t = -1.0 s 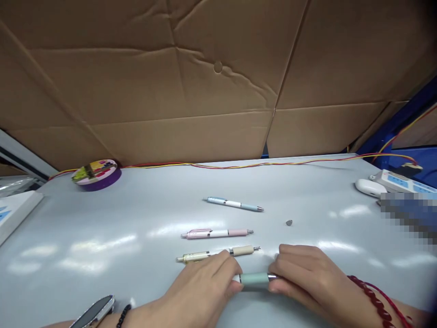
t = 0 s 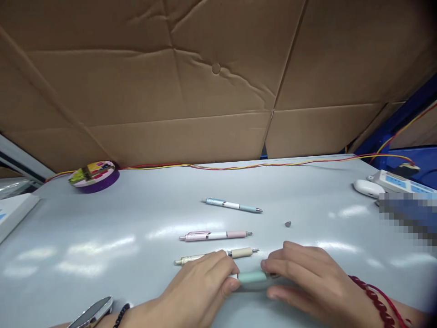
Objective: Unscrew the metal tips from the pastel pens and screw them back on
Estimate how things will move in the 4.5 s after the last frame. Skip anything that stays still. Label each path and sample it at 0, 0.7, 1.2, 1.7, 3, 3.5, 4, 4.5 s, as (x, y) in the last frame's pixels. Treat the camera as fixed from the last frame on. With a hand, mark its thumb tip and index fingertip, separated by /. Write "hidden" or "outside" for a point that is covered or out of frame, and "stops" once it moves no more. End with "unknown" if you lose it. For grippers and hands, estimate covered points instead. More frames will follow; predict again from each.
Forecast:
pastel green pen: (231, 278) (226, 279) (226, 279) (228, 310) (229, 279) (207, 264) (209, 259) (209, 259)
pastel blue pen: (231, 206) (231, 206) (231, 206) (231, 206) (231, 206) (230, 207) (261, 327) (228, 325)
metal pen tip: (269, 274) (272, 277) (273, 276) (277, 235) (268, 223) stops
metal pen tip: (259, 210) (259, 210) (259, 210) (259, 210) (259, 210) (269, 232) (288, 272) (276, 321)
left hand: (234, 275)/(234, 290) (229, 286)/(265, 279) (228, 285)/(260, 278) outside/(265, 292) (242, 286)/(244, 280) (221, 263)/(234, 266) (249, 326)/(253, 311) outside
right hand: (272, 286)/(264, 275) (286, 287)/(274, 287) (289, 282)/(281, 288) (283, 237)/(273, 240) (271, 303)/(262, 277) (254, 213)/(253, 208) (285, 253)/(302, 277) outside

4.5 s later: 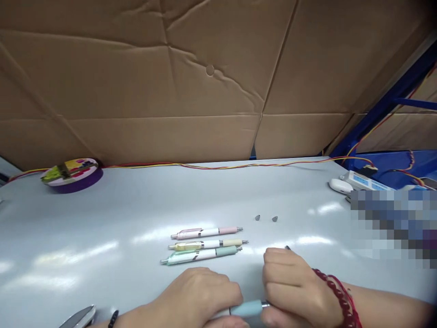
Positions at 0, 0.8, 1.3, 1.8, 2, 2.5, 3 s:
pastel blue pen: (222, 313) (226, 296) (225, 292) (225, 287) (224, 284) stops
metal pen tip: (266, 304) hidden hidden (258, 274) (256, 267) (257, 262) (257, 262)
left hand: (255, 322)/(227, 323) (238, 298)/(238, 302) (235, 288)/(237, 298) (234, 283)/(236, 298) (232, 278)/(236, 292) (229, 277)/(237, 277) (225, 287)/(254, 273)
right hand: (275, 319)/(285, 319) (252, 276)/(271, 295) (252, 280)/(267, 291) (250, 285)/(261, 285) (254, 275)/(256, 278) (257, 269)/(251, 262) (262, 267)/(254, 263)

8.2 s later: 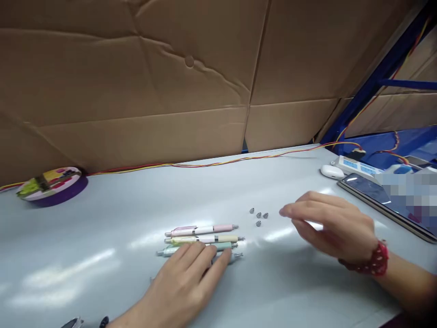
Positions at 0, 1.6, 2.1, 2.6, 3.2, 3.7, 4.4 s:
pastel blue pen: (201, 266) (209, 257) (207, 285) (207, 264) (208, 265) (210, 265) (215, 274)
metal pen tip: (266, 215) (267, 210) (265, 212) (259, 207) (255, 237) (247, 245) (251, 263)
left hand: (211, 264)/(231, 253) (216, 255)/(217, 255) (216, 282)/(218, 286) (222, 262)/(230, 251) (226, 263)/(235, 253) (228, 267)/(237, 259) (238, 273)/(230, 283)
right hand: (292, 220)/(282, 218) (271, 217)/(261, 211) (273, 215)/(267, 214) (266, 212)/(262, 214) (261, 242)/(254, 241) (252, 247)/(247, 244) (255, 271)/(262, 274)

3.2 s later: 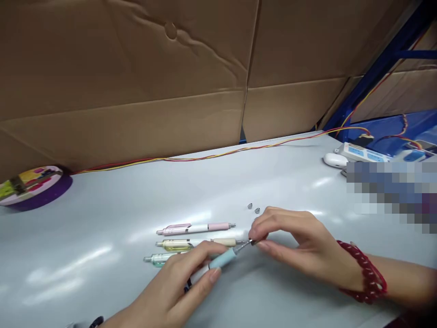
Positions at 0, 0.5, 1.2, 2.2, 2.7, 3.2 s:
pastel blue pen: (200, 273) (202, 274) (208, 284) (202, 281) (205, 285) (207, 286)
metal pen tip: (252, 241) (244, 249) (247, 271) (250, 264) (250, 275) (246, 277)
left hand: (220, 270)/(231, 257) (223, 275)/(233, 263) (233, 282)/(226, 290) (227, 285)/(220, 295) (227, 292)/(217, 302) (225, 293)/(228, 282)
right hand: (259, 246)/(251, 247) (249, 251)/(243, 249) (251, 284)/(260, 279) (257, 277)/(259, 259) (252, 280)/(264, 279) (243, 278)/(273, 296)

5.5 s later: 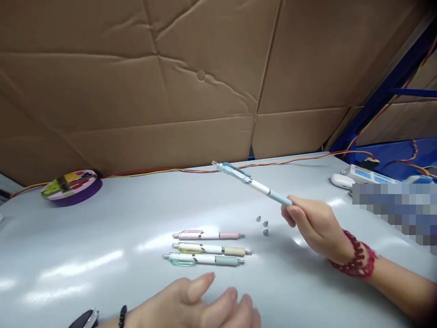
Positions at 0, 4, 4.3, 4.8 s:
pastel green pen: (203, 260) (203, 260) (213, 262) (213, 267)
pastel blue pen: (257, 186) (241, 192) stops
metal pen tip: (266, 232) (266, 232) (266, 232) (267, 248)
right hand: (285, 209)/(290, 229) (267, 203)/(263, 201) (265, 222)/(275, 232) (264, 231)/(267, 237)

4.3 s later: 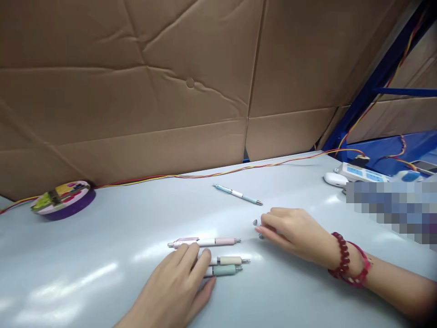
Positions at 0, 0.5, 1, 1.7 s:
pastel green pen: (208, 271) (208, 276) (225, 311) (220, 298)
metal pen tip: (261, 236) (262, 252) (263, 279) (259, 270)
left hand: (202, 274)/(207, 267) (207, 276)/(207, 283) (233, 308)/(217, 324) (232, 297)/(218, 322)
right hand: (260, 225)/(270, 235) (259, 234)/(263, 241) (267, 280)/(260, 280) (262, 274)/(255, 272)

